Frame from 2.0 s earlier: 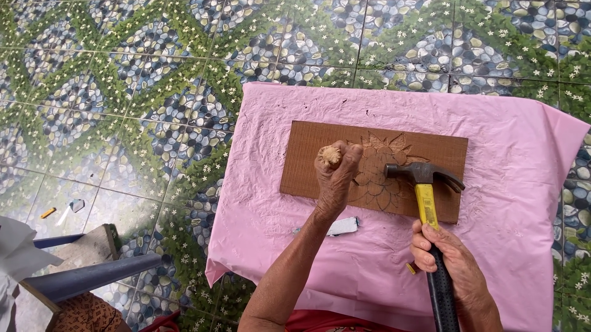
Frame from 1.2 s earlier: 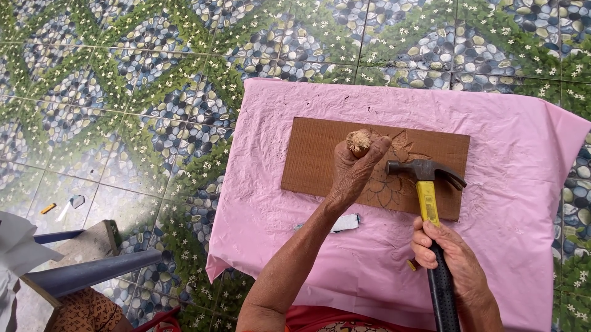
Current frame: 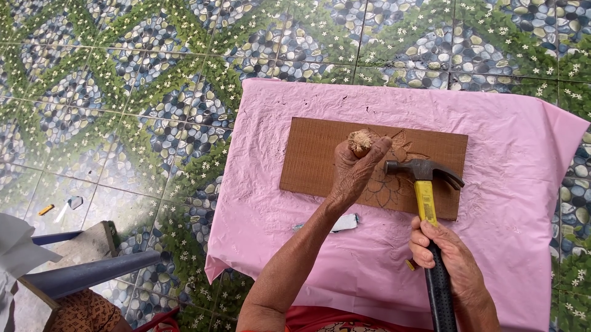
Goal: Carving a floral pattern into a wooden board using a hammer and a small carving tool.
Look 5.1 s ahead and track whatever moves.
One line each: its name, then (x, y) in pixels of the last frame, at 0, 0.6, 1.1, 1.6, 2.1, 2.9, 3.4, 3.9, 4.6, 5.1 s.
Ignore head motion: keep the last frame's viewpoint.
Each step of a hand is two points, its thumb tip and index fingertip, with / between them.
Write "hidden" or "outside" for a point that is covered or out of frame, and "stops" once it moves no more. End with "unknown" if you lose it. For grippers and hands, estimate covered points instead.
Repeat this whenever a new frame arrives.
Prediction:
claw hammer with yellow and black handle: (427, 207) (484, 208) (472, 205) (477, 200) (505, 205) (486, 205) (484, 204) (449, 206) (482, 207) (487, 211)
small chisel with wooden handle: (361, 146) (379, 151) (384, 150) (384, 149) (381, 153) (378, 151) (377, 152) (377, 160) (375, 159) (372, 156)
left hand: (387, 139)/(371, 156) (407, 151)/(373, 166) (411, 154)/(385, 165) (408, 151)/(382, 161) (407, 154)/(383, 164) (404, 151)/(380, 161) (404, 152)/(381, 163) (402, 163)/(382, 168) (397, 166)/(375, 173) (393, 159)/(370, 171)
right hand: (425, 225)/(413, 225) (460, 236)/(453, 227) (460, 238)/(451, 232) (465, 235)/(454, 227) (482, 240)/(472, 228) (470, 241)/(460, 231) (467, 241)/(457, 232) (446, 244)/(440, 233) (467, 243)/(460, 237) (470, 251)/(461, 242)

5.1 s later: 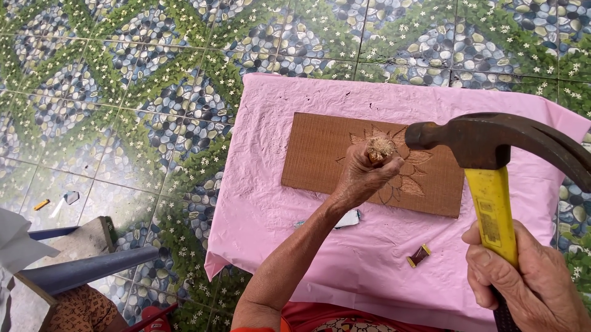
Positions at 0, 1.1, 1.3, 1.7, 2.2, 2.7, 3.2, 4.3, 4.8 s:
claw hammer with yellow and black handle: (493, 210) (514, 229) (448, 216) (479, 225) (459, 233) (452, 220) (440, 215) stops
small chisel with wooden handle: (378, 153) (386, 162) (379, 166) (360, 148) (329, 199) (338, 156) (350, 148) (346, 143) (346, 143)
left hand: (399, 157)/(376, 168) (405, 167)/(392, 171) (403, 166)/(400, 166) (385, 155)/(374, 160) (347, 201)/(351, 190) (348, 146)/(348, 144) (360, 136)/(359, 139) (351, 123)/(348, 124) (352, 124)/(348, 125)
right hand: (475, 250)/(467, 241) (475, 258)/(472, 246) (442, 253)/(439, 250) (464, 259)/(454, 249) (447, 261)/(443, 257) (442, 245)/(430, 242) (429, 236)/(422, 235) stops

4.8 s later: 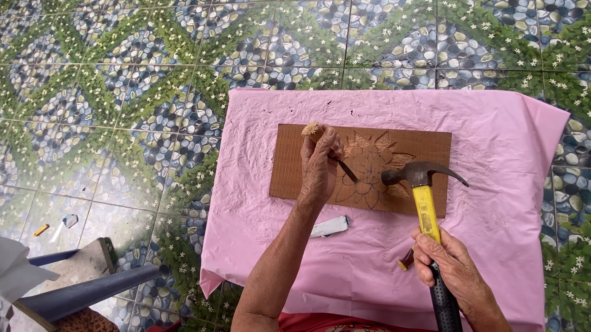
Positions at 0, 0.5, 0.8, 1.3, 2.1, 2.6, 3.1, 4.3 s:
claw hammer with yellow and black handle: (428, 217) (442, 200) (444, 201) (444, 201) (439, 201) (436, 188) (424, 183) (401, 201)
small chisel with wooden handle: (330, 150) (342, 152) (326, 152) (322, 152) (325, 152) (333, 153) (332, 152) (336, 162)
left hand: (333, 131)/(330, 132) (358, 147)/(356, 144) (334, 138)/(328, 135) (324, 134)/(319, 134) (329, 135)/(323, 135) (344, 142)/(341, 143) (343, 142)/(340, 144) (359, 160)/(358, 158)
right hand: (419, 238)/(412, 238) (432, 224)/(423, 222) (434, 232)/(423, 228) (434, 232)/(423, 229) (430, 232)/(419, 228) (427, 221)/(417, 217) (417, 215)/(407, 212) (403, 235)/(409, 215)

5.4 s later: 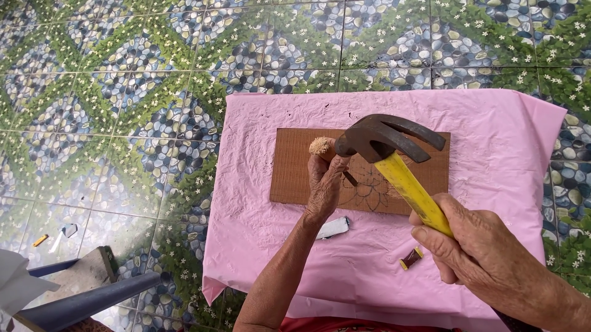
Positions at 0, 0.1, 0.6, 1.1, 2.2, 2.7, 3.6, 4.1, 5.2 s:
claw hammer with yellow and black handle: (416, 196) (415, 194) (411, 193) (409, 193) (394, 190) (399, 198) (433, 199) (457, 194) (437, 205)
small chisel with wooden handle: (331, 158) (331, 157) (331, 159) (329, 158) (331, 161) (333, 162) (346, 166) (344, 170) (331, 164)
left hand: (347, 152)/(346, 153) (347, 152)/(348, 153) (349, 152)/(354, 144) (345, 154)/(341, 152) (348, 158)/(349, 148) (353, 163)/(354, 159) (367, 166)/(363, 172) (367, 168)/(363, 173) (348, 157)/(350, 164)
right hand: (419, 231)/(414, 230) (418, 231)/(413, 230) (416, 231)/(411, 227) (414, 231)/(409, 228) (399, 223)/(416, 224) (400, 233)/(415, 223) (434, 242)/(438, 218) (454, 239)/(448, 207) (444, 243)/(457, 252)

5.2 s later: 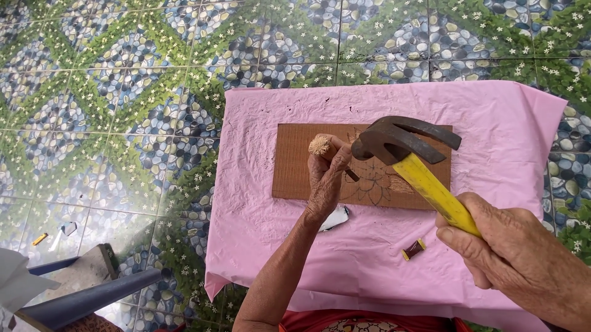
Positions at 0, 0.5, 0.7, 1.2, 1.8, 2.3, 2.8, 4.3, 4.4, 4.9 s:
claw hammer with yellow and black handle: (437, 195) (436, 195) (434, 194) (432, 193) (432, 194) (430, 193) (434, 183) (447, 185) stops
small chisel with wooden handle: (331, 155) (332, 155) (332, 155) (332, 154) (334, 154) (338, 153) (347, 156) stops
left hand: (347, 147)/(349, 155) (349, 146)/(349, 157) (349, 145)/(347, 159) (349, 146)/(347, 158) (351, 147)/(352, 158) (357, 151)/(356, 149) (372, 157)/(367, 165) (365, 157)/(359, 159) stops
right hand: (444, 232)/(457, 240) (444, 230)/(456, 240) (443, 229)/(462, 241) (441, 228)/(458, 239) (439, 228)/(460, 241) (439, 229)/(445, 233) (443, 223)/(448, 225) (448, 220)/(451, 229) stops

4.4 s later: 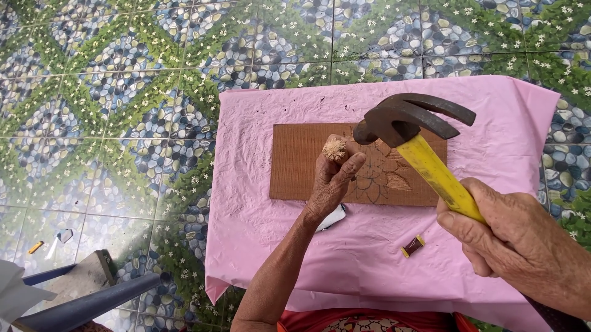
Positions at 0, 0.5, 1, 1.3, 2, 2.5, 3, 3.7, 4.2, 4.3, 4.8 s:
claw hammer with yellow and black handle: (443, 181) (441, 181) (435, 204) (443, 186) (437, 192) (436, 193) (438, 196) (472, 227) (465, 202) (469, 200) (460, 196)
small chisel with wooden handle: (338, 154) (340, 155) (342, 161) (347, 162) (336, 160) (338, 160) (344, 161) (355, 172) (346, 164) stops
left hand: (362, 155)/(354, 159) (363, 157)/(356, 160) (365, 163)/(362, 166) (370, 163)/(367, 169) (362, 160)/(356, 165) (363, 161)/(356, 165) (371, 163)/(365, 165) (379, 172)/(370, 173) (374, 165)/(363, 170) stops
right hand: (446, 216)/(449, 224) (445, 216)/(449, 225) (432, 233)/(435, 210) (445, 225)/(442, 205) (444, 229)/(456, 235) (444, 229)/(456, 234) (444, 232)/(455, 235) (454, 251)/(457, 214) (470, 238)/(464, 244) (472, 236)/(467, 246) (466, 233)/(463, 242)

